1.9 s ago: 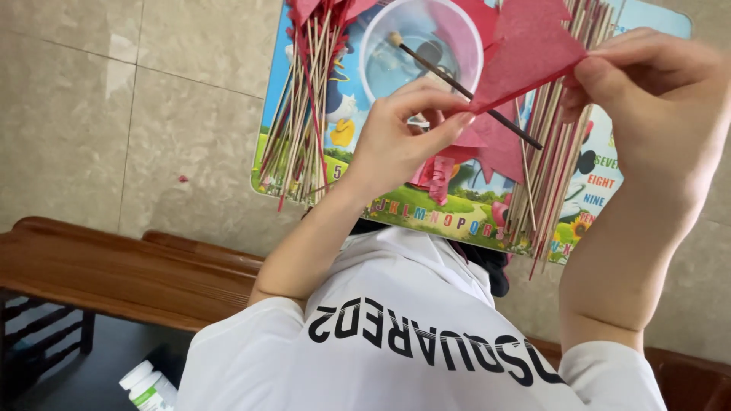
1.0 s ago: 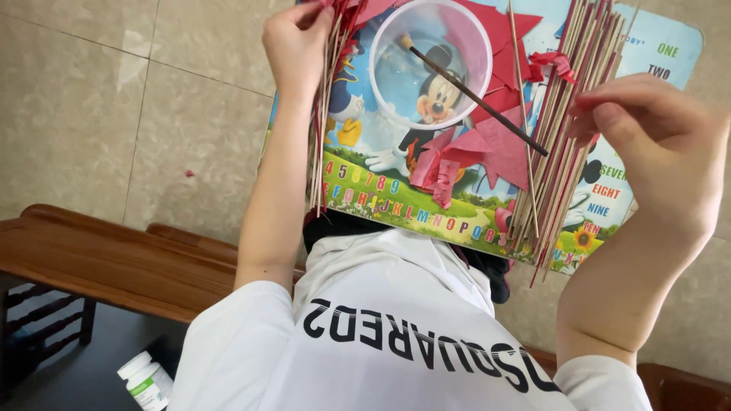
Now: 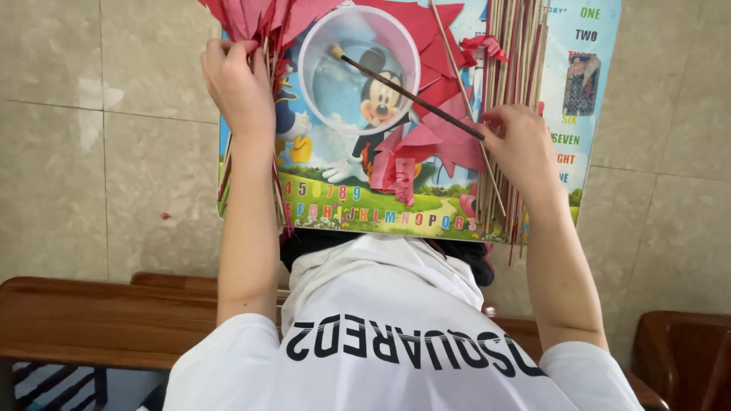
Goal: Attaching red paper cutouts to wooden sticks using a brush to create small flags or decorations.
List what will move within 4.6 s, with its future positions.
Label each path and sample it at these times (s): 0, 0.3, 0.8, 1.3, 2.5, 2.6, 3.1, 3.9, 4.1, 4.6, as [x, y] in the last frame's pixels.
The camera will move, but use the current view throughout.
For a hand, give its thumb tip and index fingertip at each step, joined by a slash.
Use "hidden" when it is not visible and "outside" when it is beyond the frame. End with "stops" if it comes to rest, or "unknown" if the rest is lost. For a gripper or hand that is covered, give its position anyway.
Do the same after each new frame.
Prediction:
dark-handled paintbrush: [408, 94] [408, 94] [408, 94] [408, 94] [408, 94] [408, 94] [401, 92] [480, 133] [467, 133] [462, 130]
thin red-tinted wooden stick: hidden hidden [527, 137] [519, 139] [434, 146] [416, 138] [358, 109] [341, 113] stops
left hand: [259, 47]/[253, 43] [276, 49]/[266, 40] [428, 171]/[431, 159] [431, 153]/[429, 135] [433, 163]/[434, 145] [420, 157]/[422, 145] [357, 108]/[359, 100] [349, 102]/[348, 108] [347, 104]/[346, 110] [348, 109]/[346, 116]
right hand: [479, 126]/[486, 115] [484, 131]/[491, 129] [526, 112]/[532, 113] [519, 114]/[528, 115] [453, 174]/[449, 165] [440, 169]/[434, 162] [429, 95]/[415, 85] [511, 145]/[499, 130] [500, 146]/[489, 130] [492, 151]/[484, 142]

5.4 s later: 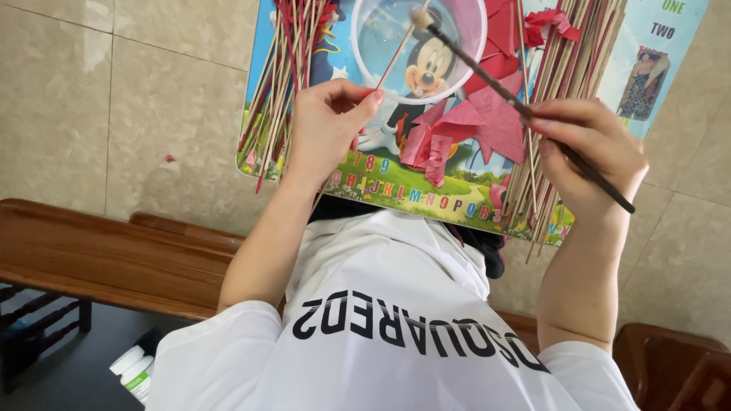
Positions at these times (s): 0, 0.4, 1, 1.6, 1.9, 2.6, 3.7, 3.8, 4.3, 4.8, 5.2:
dark-handled paintbrush: [523, 111] [535, 103] [530, 115] [532, 114] [614, 78] [527, 38] stops
thin red-tinted wooden stick: [371, 100] [377, 108] [368, 103] [369, 106] [373, 110] [481, 96] [544, 162] [551, 164] [547, 158] [525, 153] [532, 156]
red paper triangle: [461, 120] [461, 120] [461, 120] [461, 120] [461, 120] hidden [479, 145] [475, 144] [493, 168] [482, 160] [486, 182]
fringed red paper scrap: [427, 147] [427, 147] [427, 147] [427, 147] [427, 147] [427, 147] [431, 135] [431, 134] [426, 138] [426, 138] [465, 138]
left hand: [379, 97]/[376, 103] [386, 101]/[384, 107] [377, 94]/[375, 103] [378, 93]/[376, 100] [382, 103]/[378, 109] [478, 100]/[469, 90] [470, 184]/[474, 167] [470, 187]/[473, 171] [462, 196]/[469, 184] [473, 185]/[460, 129] [456, 149]/[451, 110]
right hand: [549, 136]/[545, 120] [555, 134]/[550, 117] [558, 133]/[551, 123] [554, 118]/[546, 108] [629, 79]/[620, 68] [520, 138]/[512, 104] [547, 165]/[528, 168] [551, 169]/[531, 174] [542, 171]/[524, 171] [520, 174]/[501, 176] [529, 184]/[514, 186]

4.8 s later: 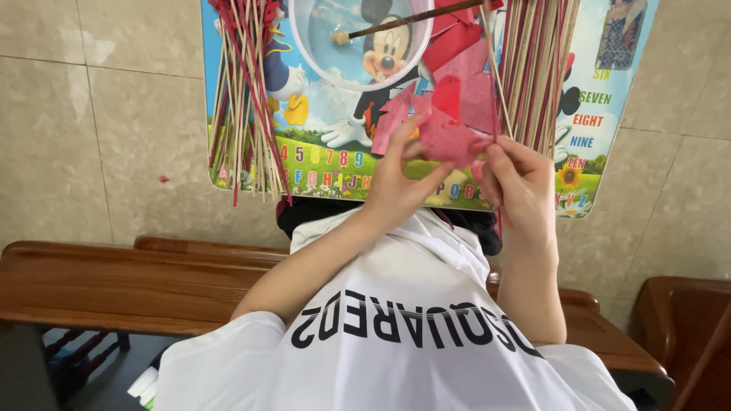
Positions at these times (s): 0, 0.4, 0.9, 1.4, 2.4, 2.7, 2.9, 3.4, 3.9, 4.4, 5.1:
thin red-tinted wooden stick: [496, 126] [505, 126] [508, 153] [512, 174] [564, 133] [559, 134] [541, 130] [501, 137] [491, 130] [488, 125] [486, 123]
red paper triangle: [451, 139] [461, 160] [472, 166] [505, 151] [506, 145] [501, 136] [478, 123] [430, 49] [427, 48] [433, 29] [430, 34]
fringed red paper scrap: [391, 123] [433, 118] [447, 128] [437, 134] [403, 131] [393, 131] [393, 131] hidden hidden hidden hidden
left hand: [447, 167]/[423, 111] [425, 132]/[416, 91] [437, 143]/[437, 108] [436, 144]/[435, 102] [429, 140]/[447, 121] [475, 168]/[478, 132] [477, 146]/[477, 124] [445, 74]/[427, 105] [462, 54]/[461, 85] [475, 62]/[474, 53] [475, 68]/[475, 63]
right hand: [493, 149]/[475, 153] [505, 156]/[491, 161] [514, 170]/[506, 163] [506, 188]/[504, 178] [554, 147]/[538, 145] [550, 142]/[532, 135] [536, 145]/[515, 145] [500, 169]/[480, 166] [493, 168]/[475, 164] [489, 161]/[474, 158] [488, 165]/[472, 162]

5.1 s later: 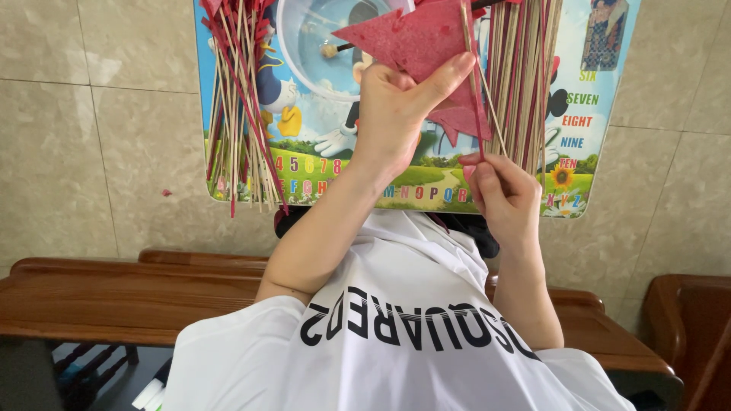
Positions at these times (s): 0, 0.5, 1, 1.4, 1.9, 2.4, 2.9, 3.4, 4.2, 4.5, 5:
thin red-tinted wooden stick: [477, 123] [478, 124] [478, 125] [475, 116] [472, 96] [471, 100] [467, 97] [474, 94] [484, 128] [484, 101] [488, 90]
red paper triangle: [416, 39] [419, 46] [418, 53] [414, 55] [418, 51] [430, 71] [426, 62] [413, 52] [426, 58] [428, 62] [435, 62]
left hand: [462, 70]/[462, 65] [464, 66]/[466, 57] [467, 68]/[463, 70] [461, 66]/[463, 57] [453, 70]/[457, 56] [420, 48]/[455, 40] [443, 47]/[450, 39] [453, 41]/[456, 33] [468, 53]/[470, 42] [465, 56]/[472, 39] [457, 61]/[464, 47]
right hand: [482, 164]/[466, 162] [482, 164]/[463, 160] [494, 146]/[503, 100] [478, 129]/[479, 97] [477, 119]/[479, 92] [475, 124]/[477, 101] [475, 128]/[478, 100] [479, 121]/[480, 94] [487, 92]/[487, 90] [490, 91]/[495, 92] [489, 90]/[498, 95]

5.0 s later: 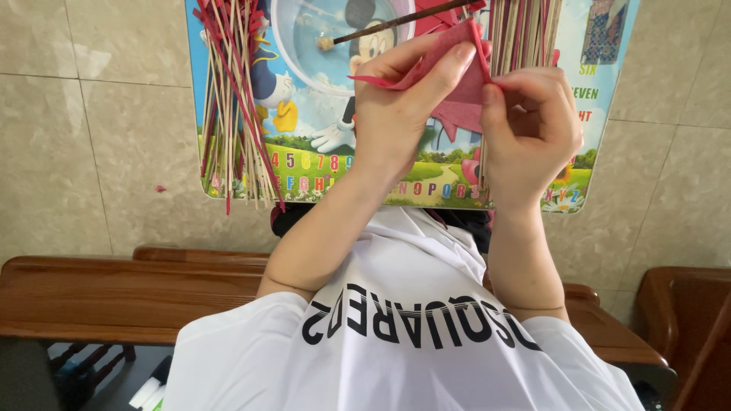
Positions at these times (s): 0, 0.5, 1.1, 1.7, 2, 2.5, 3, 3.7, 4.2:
thin red-tinted wooden stick: [488, 86] [488, 86] [499, 81] [499, 83] [498, 83] [501, 84] [483, 91] [464, 92] [457, 96]
red paper triangle: [434, 57] [436, 60] [449, 53] [452, 53] [452, 57] [458, 61] [435, 53] [420, 53] [420, 55]
left hand: [457, 56]/[464, 41] [463, 59]/[472, 44] [483, 78]/[480, 68] [482, 72]/[481, 64] [481, 76]/[480, 67] [488, 71]/[481, 86] [474, 56]/[470, 41] [440, 30]/[437, 15] [445, 43]/[439, 33]
right hand: [488, 85]/[498, 91] [492, 89]/[493, 86] [499, 83]/[500, 90] [499, 84]/[502, 89] [498, 86]/[504, 88] [498, 89]/[502, 82] [483, 96]/[487, 95] [473, 97]/[474, 82] [463, 92]/[464, 77]

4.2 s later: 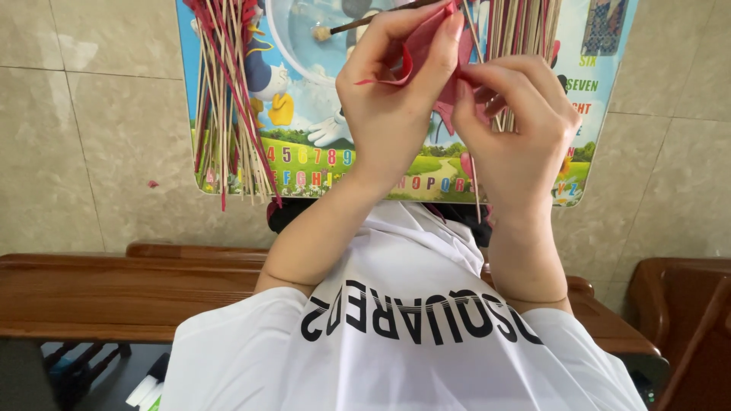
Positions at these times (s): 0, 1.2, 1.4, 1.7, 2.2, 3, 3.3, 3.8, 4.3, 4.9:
thin red-tinted wooden stick: [460, 89] [467, 93] [469, 91] [470, 90] [479, 75] [496, 111] [471, 90] [341, 103] [319, 102] [303, 106]
red paper triangle: [423, 46] [400, 50] [405, 50] [411, 49] [424, 33] [448, 34] [429, 34] [207, 20] [205, 10] outside
left hand: [449, 33]/[442, 22] [423, 25]/[413, 17] [431, 29]/[421, 15] [444, 37]/[432, 22] [464, 76]/[460, 56] [471, 112]/[459, 94] [455, 96]/[449, 85] [249, 64]/[254, 51] [231, 61]/[231, 39] [203, 44]/[204, 25]
right hand: [466, 85]/[468, 69] [469, 99]/[472, 90] [471, 104]/[474, 92] [470, 102]/[477, 93] [474, 94]/[480, 82] [478, 101]/[489, 96] [466, 98]/[475, 95] [421, 148]/[422, 132] [395, 159]/[394, 147] [381, 166]/[377, 152]

